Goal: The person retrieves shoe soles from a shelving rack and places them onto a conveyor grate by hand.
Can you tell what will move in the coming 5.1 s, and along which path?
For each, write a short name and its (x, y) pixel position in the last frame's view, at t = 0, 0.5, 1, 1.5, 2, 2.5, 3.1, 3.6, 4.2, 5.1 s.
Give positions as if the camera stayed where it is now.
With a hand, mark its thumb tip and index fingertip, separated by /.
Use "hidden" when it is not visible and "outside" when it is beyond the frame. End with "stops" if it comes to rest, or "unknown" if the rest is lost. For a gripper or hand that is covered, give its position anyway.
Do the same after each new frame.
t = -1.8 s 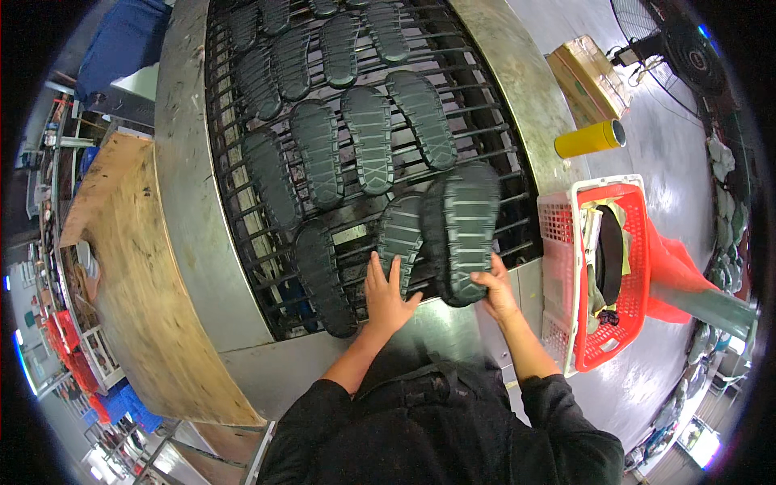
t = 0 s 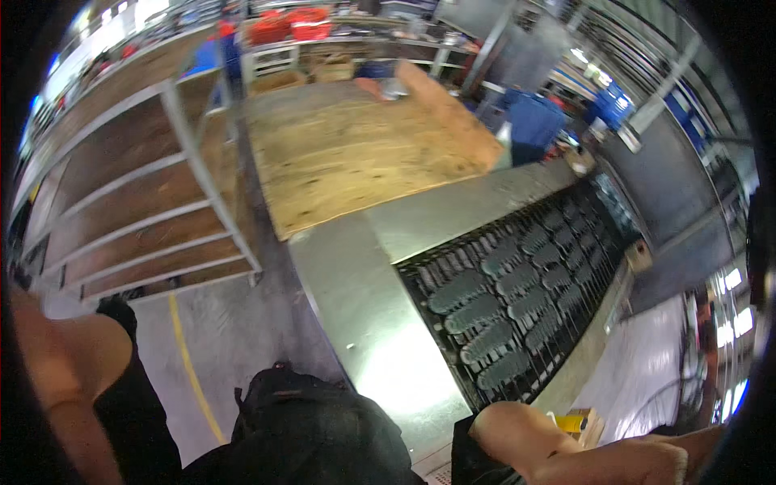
stack of black shoe soles: hidden hidden hidden hidden (150, 300) (150, 300) (150, 300) (162, 309) (156, 304) (144, 354)
stack of black shoe soles: hidden hidden hidden hidden (137, 304) (137, 304) (137, 304) (147, 312) (147, 306) (126, 332)

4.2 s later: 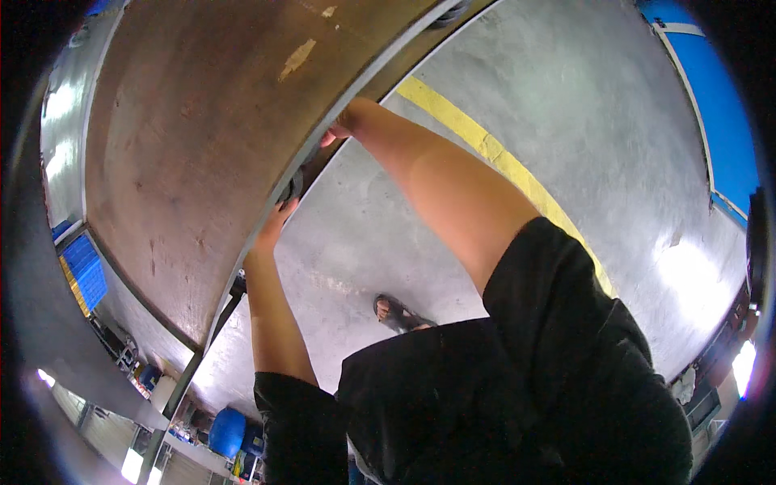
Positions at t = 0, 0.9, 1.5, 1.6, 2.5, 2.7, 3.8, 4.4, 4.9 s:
stack of black shoe soles: (318, 152) (697, 383) hidden hidden hidden hidden hidden hidden hidden
stack of black shoe soles: (291, 188) (535, 421) hidden hidden hidden hidden hidden hidden hidden
left hand: (241, 193)/(263, 177) outside/(488, 448) unknown
right hand: (278, 118)/(272, 90) outside/(671, 432) unknown

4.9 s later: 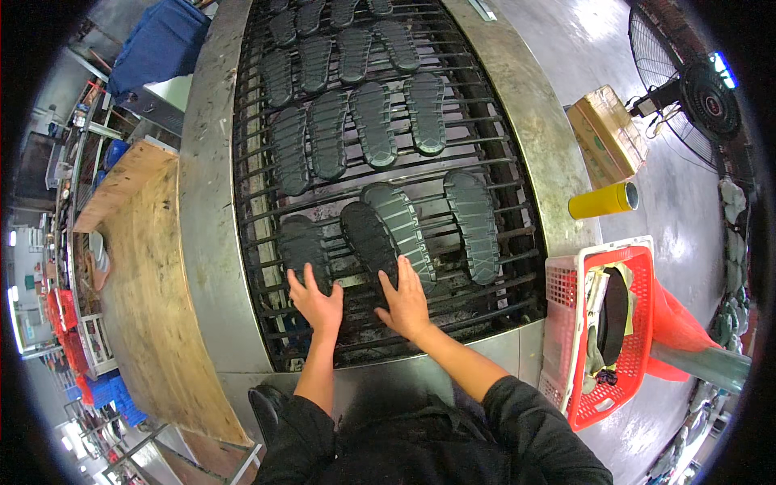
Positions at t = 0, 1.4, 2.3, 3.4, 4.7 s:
stack of black shoe soles: (388, 240) (376, 191) (376, 191) (376, 191) hidden
stack of black shoe soles: (268, 412) (268, 412) (402, 388) (401, 298) hidden
left hand: (334, 283)/(306, 263) (238, 402)/(241, 405) (397, 398)/(371, 361) (342, 305)/(304, 296) (425, 480)/(427, 479)
right hand: (379, 308)/(382, 271) (393, 351)/(396, 333) (406, 390)/(407, 372) (485, 268)/(484, 260) (363, 409)/(350, 396)

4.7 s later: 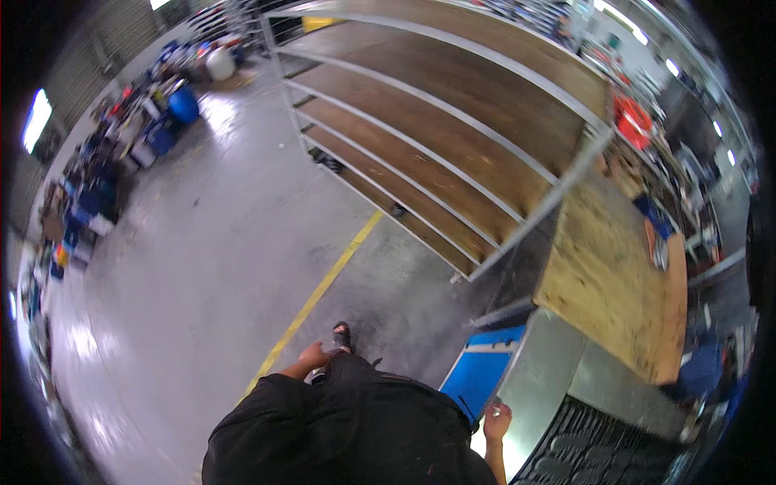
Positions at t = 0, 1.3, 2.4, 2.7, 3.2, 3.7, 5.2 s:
stack of black shoe soles: (332, 164) (332, 164) (332, 164) (333, 162) (338, 170) (329, 174) (338, 392)
small stack of black shoe soles: (316, 154) (316, 154) (320, 164) (322, 159) (326, 165) (309, 167) (366, 348)
left hand: (335, 355)/(321, 343) (247, 223)/(248, 227) (330, 154)/(329, 156) (326, 148)/(327, 150) (331, 161)/(333, 162) (305, 174)/(308, 177) (352, 340)/(393, 348)
right hand: (487, 407)/(499, 404) (303, 234)/(305, 240) (326, 167)/(338, 177) (334, 151)/(347, 159) (340, 159)/(351, 159) (317, 174)/(328, 184) (331, 374)/(345, 415)

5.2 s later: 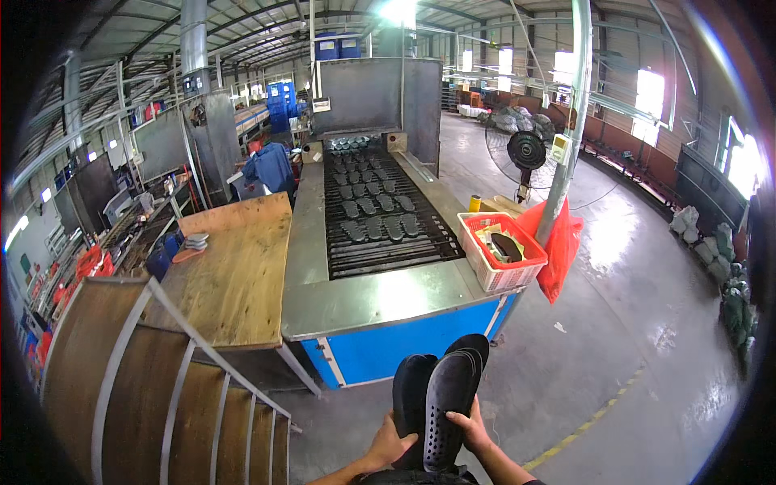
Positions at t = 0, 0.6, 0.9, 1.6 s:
stack of black shoe soles: (455, 400) (443, 323) (442, 300) (388, 264)
small stack of black shoe soles: (412, 410) (361, 322) (336, 304) (332, 277)
left hand: (416, 433)/(394, 409) (364, 341)/(357, 336) (338, 320)/(334, 318) (381, 264)/(389, 264)
right hand: (450, 415)/(463, 386) (457, 317)/(448, 323) (454, 289)/(443, 296) (391, 256)/(400, 250)

